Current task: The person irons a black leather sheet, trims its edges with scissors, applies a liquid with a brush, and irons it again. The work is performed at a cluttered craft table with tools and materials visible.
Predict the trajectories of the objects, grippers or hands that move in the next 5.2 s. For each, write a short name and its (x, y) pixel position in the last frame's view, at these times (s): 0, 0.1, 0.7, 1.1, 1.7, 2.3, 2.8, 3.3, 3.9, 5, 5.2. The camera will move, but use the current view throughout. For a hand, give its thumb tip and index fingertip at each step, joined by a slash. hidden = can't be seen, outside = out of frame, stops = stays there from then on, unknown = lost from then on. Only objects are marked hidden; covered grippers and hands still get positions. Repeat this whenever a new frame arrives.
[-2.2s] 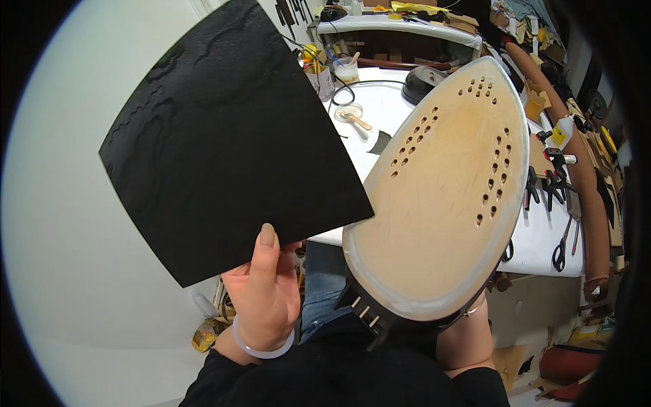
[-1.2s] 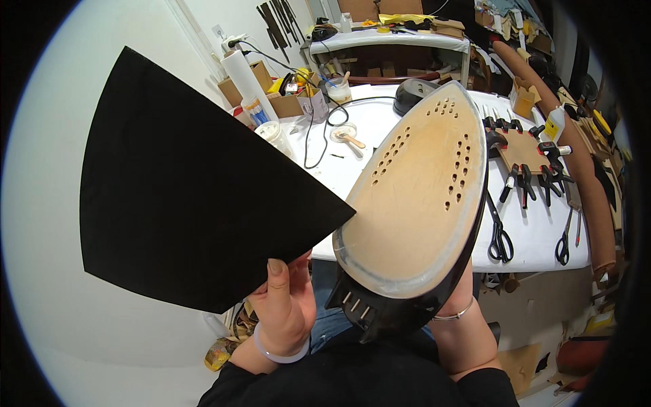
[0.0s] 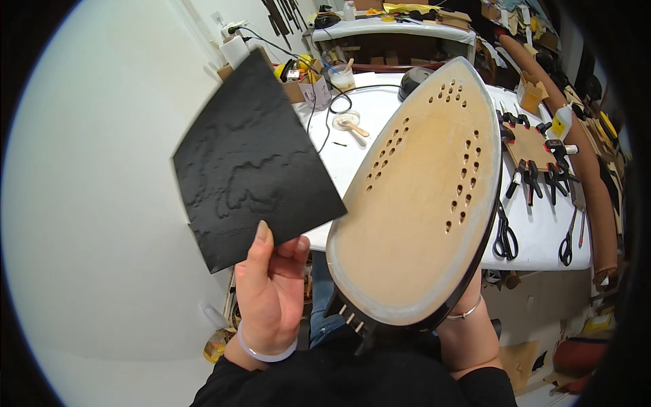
black embossed leather sheet: (252, 168) (230, 163) (257, 161) (293, 164) (248, 138) (285, 139) (353, 240) (356, 244) (290, 186) (289, 150) (260, 145)
cordless iron with tan soleplate: (417, 206) (420, 206) (441, 208) (437, 208) (422, 193) (421, 192) (570, 178) (561, 192) (519, 193) (443, 202) (440, 192)
left hand: (254, 231)/(274, 234) (246, 235)/(264, 226) (262, 232)/(280, 226) (280, 225)/(300, 223) (255, 221)/(259, 210) (274, 224)/(282, 203) (327, 263)/(334, 254) (310, 285)/(332, 279) (293, 242)/(303, 233) (269, 230)/(288, 219) (250, 220)/(267, 209)
right hand: (467, 198)/(423, 185) (466, 202)/(426, 188) (468, 204)/(430, 189) (472, 205)/(436, 192) (491, 198)/(449, 198) (473, 196)/(436, 188) (606, 203)/(595, 186) (593, 186)/(579, 165) (556, 198)/(527, 174) (497, 203)/(467, 199) (500, 193)/(457, 182)

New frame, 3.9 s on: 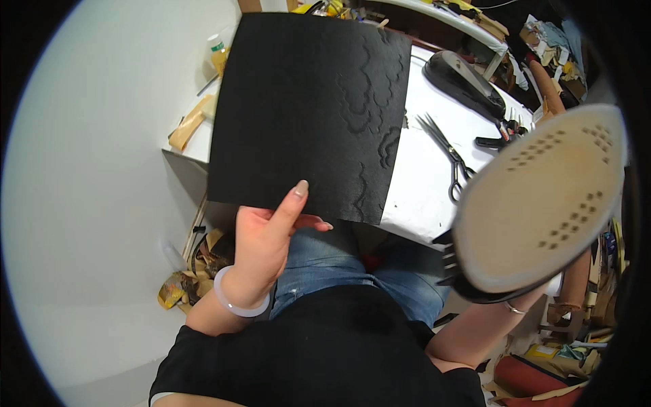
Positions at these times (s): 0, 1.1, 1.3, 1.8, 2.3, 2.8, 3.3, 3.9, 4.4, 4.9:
black embossed leather sheet: (308, 117) (350, 65) (303, 51) (260, 45) (243, 19) (256, 17) (335, 57) (362, 97) (362, 93) (364, 75)
cordless iron with tan soleplate: (534, 203) (474, 185) (471, 174) (470, 180) (477, 186) (478, 187) (473, 187) (470, 194) stops
left hand: (296, 185)/(309, 177) (294, 160)/(319, 151) (261, 143)/(289, 133) (258, 155)/(300, 139) (267, 186)/(311, 161) (287, 198)/(336, 170) (302, 159)/(336, 160) (308, 143)/(332, 142) (315, 152)/(336, 148) (320, 143)/(340, 150)
right hand: (568, 222)/(544, 189) (527, 205)/(494, 191) (527, 197)/(487, 171) (507, 202)/(477, 172) (512, 200)/(483, 165) (513, 203)/(483, 167) (508, 200)/(479, 167) (489, 211)/(465, 185) (491, 215)/(469, 188) (496, 216)/(472, 189)

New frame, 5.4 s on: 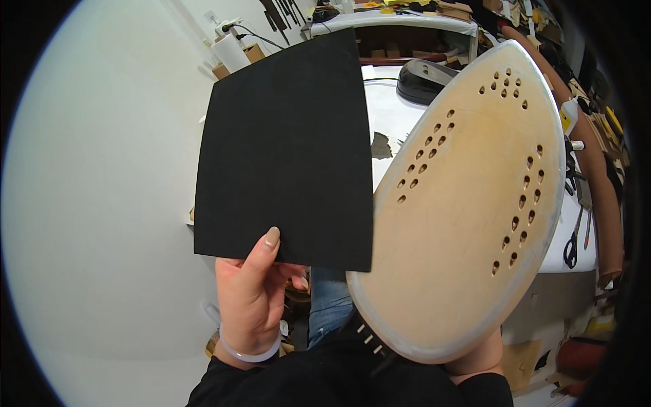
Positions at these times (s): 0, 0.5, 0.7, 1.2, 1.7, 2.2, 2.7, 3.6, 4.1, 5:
black embossed leather sheet: (287, 158) (258, 144) (264, 145) (291, 155) (294, 150) (214, 158) (185, 165) (210, 145) (362, 254) (281, 187)
cordless iron with tan soleplate: (462, 212) (450, 198) (443, 197) (451, 206) (452, 209) (448, 210) (434, 210) (424, 203) (567, 190) (531, 197)
left hand: (264, 232)/(276, 220) (244, 231)/(245, 218) (253, 233)/(255, 221) (266, 217)/(284, 212) (280, 218)/(296, 212) (273, 260)/(254, 222) (281, 267)/(252, 238) (255, 232)/(258, 211) (310, 260)/(322, 254) (282, 237)/(288, 232)
right hand: (492, 221)/(457, 202) (513, 208)/(466, 190) (510, 201)/(460, 184) (488, 205)/(443, 193) (484, 210)/(444, 198) (469, 209)/(434, 198) (443, 217)/(411, 208) (450, 203)/(420, 190) (542, 192)/(550, 176) (561, 200)/(532, 168)

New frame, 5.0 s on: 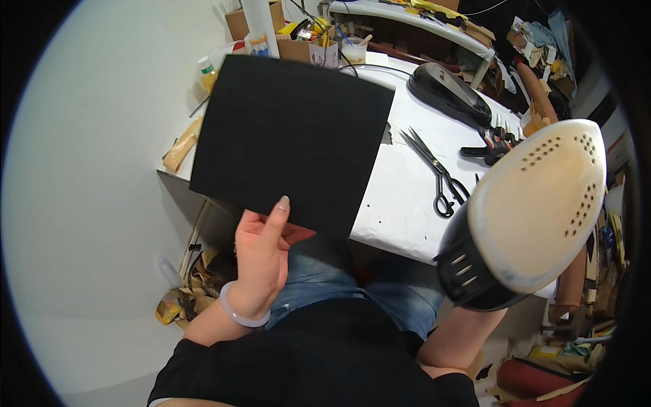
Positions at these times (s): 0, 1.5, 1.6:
black embossed leather sheet: (290, 142) (312, 113) (309, 109)
cordless iron with tan soleplate: (524, 216) (433, 189) (429, 188)
left hand: (279, 196)/(285, 193) (267, 181)/(277, 181) (266, 177)/(277, 176)
right hand: (549, 226)/(531, 192) (494, 205)/(461, 189) (490, 202)/(453, 186)

